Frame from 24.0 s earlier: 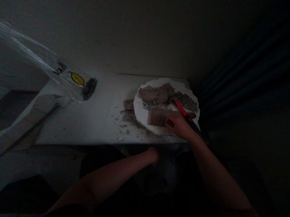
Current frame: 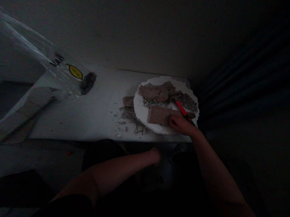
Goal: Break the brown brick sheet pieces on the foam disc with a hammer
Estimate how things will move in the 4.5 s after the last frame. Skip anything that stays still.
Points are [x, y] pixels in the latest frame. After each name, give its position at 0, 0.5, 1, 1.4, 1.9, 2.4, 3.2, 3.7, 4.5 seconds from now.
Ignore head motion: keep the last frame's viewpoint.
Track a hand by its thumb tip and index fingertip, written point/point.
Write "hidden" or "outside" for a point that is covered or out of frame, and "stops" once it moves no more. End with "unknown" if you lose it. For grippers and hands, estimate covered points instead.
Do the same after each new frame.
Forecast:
left hand: [154, 168]/[158, 162] [173, 125]/[174, 124] [169, 124]/[170, 122] [170, 124]/[170, 122] [170, 125]/[170, 121] [170, 125]/[170, 120] [171, 126]/[171, 122] [171, 126]/[170, 122] [167, 124]/[170, 119]
right hand: [171, 123]/[171, 125] [175, 124]/[174, 125] [173, 125]/[173, 125] [172, 124]/[173, 125] [175, 124]/[176, 122] [174, 125]/[172, 122] [175, 126]/[170, 121] [174, 126]/[169, 119] [172, 125]/[171, 125]

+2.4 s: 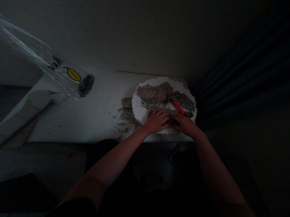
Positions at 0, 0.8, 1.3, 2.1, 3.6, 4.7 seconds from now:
left hand: [169, 125]/[169, 120] [169, 126]/[169, 122] [170, 126]/[169, 122] [166, 124]/[169, 119] [166, 124]/[170, 113] [169, 125]/[168, 123]
right hand: [172, 125]/[170, 122] [173, 125]/[168, 121] [172, 125]/[168, 118] [171, 124]/[169, 124] [169, 124]/[168, 123] [178, 119]/[175, 115]

